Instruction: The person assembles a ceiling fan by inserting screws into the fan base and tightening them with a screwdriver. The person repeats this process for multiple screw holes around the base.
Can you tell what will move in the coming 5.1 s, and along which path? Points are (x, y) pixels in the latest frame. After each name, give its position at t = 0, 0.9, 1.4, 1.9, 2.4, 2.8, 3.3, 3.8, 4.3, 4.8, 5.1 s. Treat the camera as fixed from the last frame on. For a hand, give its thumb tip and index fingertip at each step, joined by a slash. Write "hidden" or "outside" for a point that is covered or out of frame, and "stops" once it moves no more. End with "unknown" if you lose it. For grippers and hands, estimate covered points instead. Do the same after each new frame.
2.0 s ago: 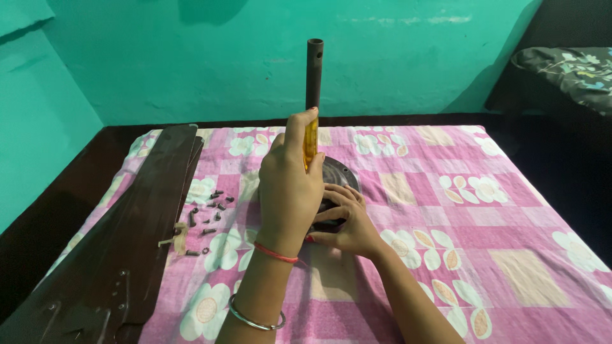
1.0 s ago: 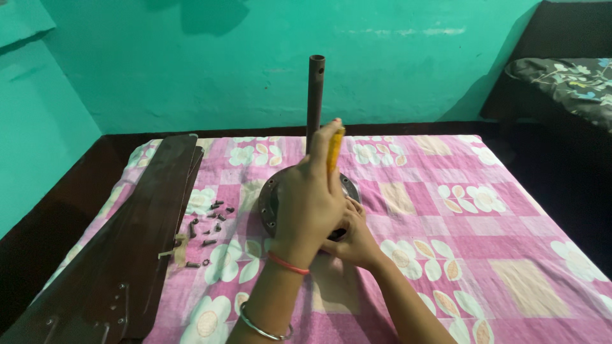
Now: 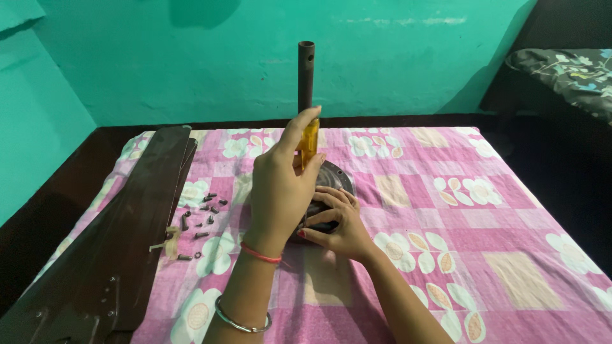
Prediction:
yellow-handled screwdriver: (307, 158) (300, 167) (295, 158) (295, 164) (296, 152) (295, 151) (296, 159) (293, 163) (268, 218) (272, 288) (234, 300)
round fan base with downrod: (321, 180) (322, 181) (318, 181) (325, 182) (317, 181) (316, 181) (318, 181) (316, 182) (306, 178) (302, 187) (300, 188)
left hand: (322, 153)/(313, 105) (319, 155)/(307, 108) (312, 152)/(298, 103) (317, 160)/(307, 117) (311, 153)/(302, 107) (308, 153)/(298, 109) (316, 155)/(297, 116) (314, 154)/(294, 113) (305, 213)/(319, 187) (301, 287)/(305, 269) (255, 235)/(264, 215)
right hand: (304, 235)/(302, 225) (304, 237)/(301, 225) (305, 239)/(303, 228) (303, 247)/(302, 227) (303, 244)/(302, 228) (303, 244)/(303, 228) (304, 244)/(300, 227) (304, 245)/(303, 228) (303, 245)/(305, 225) (303, 246)/(301, 229) (292, 249)/(289, 230)

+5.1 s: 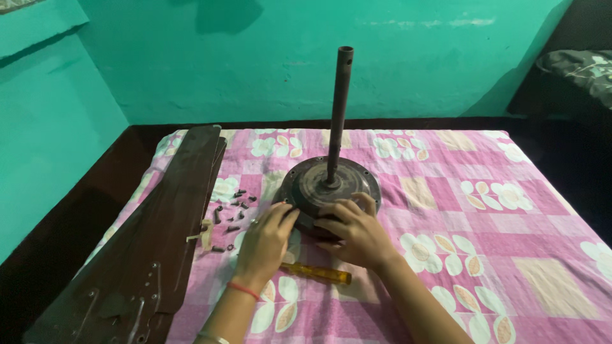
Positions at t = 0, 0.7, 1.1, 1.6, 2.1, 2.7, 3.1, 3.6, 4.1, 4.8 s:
left hand: (286, 228)/(295, 209) (294, 226)/(298, 217) (314, 242)/(322, 230) (299, 231)/(307, 218) (324, 244)/(332, 231) (308, 227)/(310, 217) (323, 236)/(327, 224) (259, 202)/(256, 212) (195, 194)/(210, 206) (183, 195)/(204, 205)
right hand: (320, 244)/(319, 225) (322, 243)/(318, 225) (358, 236)/(357, 222) (365, 222)/(363, 200) (368, 228)/(368, 215) (355, 234)/(351, 217) (365, 226)/(366, 215) (341, 238)/(345, 217) (273, 224)/(274, 217) (231, 239)/(221, 234)

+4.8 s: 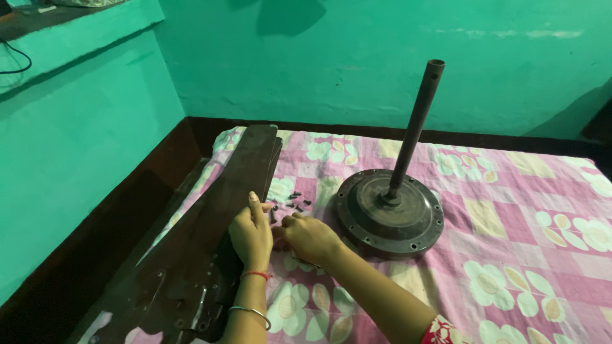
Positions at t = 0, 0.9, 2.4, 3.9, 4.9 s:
left hand: (254, 195)/(269, 206) (290, 248)/(283, 243) (416, 253)/(413, 239) (422, 266)/(419, 229) (391, 258)/(341, 195)
right hand: (290, 242)/(280, 235) (322, 245)/(311, 233) (441, 226)/(445, 217) (443, 226)/(447, 215) (438, 232)/(445, 219)

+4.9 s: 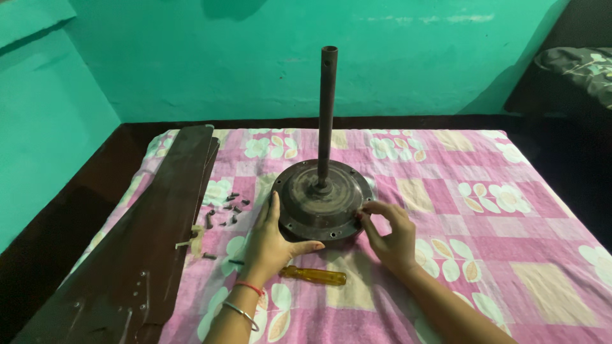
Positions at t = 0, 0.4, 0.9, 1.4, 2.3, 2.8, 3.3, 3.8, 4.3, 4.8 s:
yellow-handled screwdriver: (295, 272) (295, 272) (295, 272) (295, 272) (295, 272) (306, 277) (269, 204) (317, 168) (324, 167) (325, 168)
small dark screw: (360, 212) (354, 213) (329, 225) (328, 231) (333, 228) (325, 235) stops
left hand: (321, 248)/(269, 191) (314, 250)/(275, 188) (311, 247)/(274, 189) (312, 246)/(276, 189) (303, 239)/(274, 200) (316, 295)/(317, 274) (279, 201)/(276, 184) (330, 159)/(302, 100) (342, 160)/(317, 114) (343, 160)/(320, 115)
right hand: (363, 216)/(368, 203) (356, 219)/(356, 207) (334, 231)/(330, 220) (332, 236)/(327, 224) (337, 234)/(332, 222) (330, 244)/(324, 229) (331, 243)/(325, 229) stops

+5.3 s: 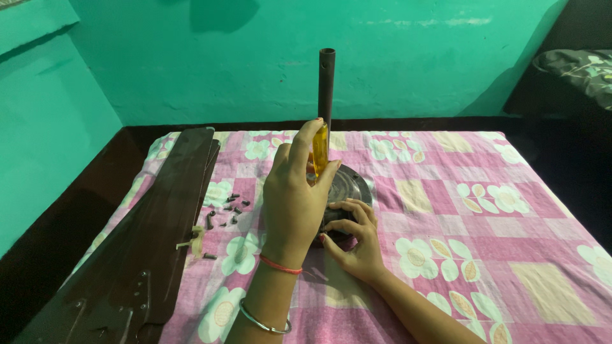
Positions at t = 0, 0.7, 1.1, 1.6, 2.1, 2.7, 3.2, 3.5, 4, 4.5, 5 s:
round fan base with downrod: (332, 190) (340, 191) (343, 190) (348, 189) (344, 186) (346, 189) (346, 189) (347, 188) (348, 189) (347, 188) (352, 190)
left hand: (338, 163)/(316, 119) (340, 165)/(323, 122) (336, 162)/(319, 118) (340, 168)/(328, 123) (336, 165)/(327, 116) (338, 172)/(329, 122) (339, 166)/(331, 111) (339, 169)/(333, 117) (341, 170)/(328, 118) (339, 171)/(332, 116) (344, 175)/(339, 121)

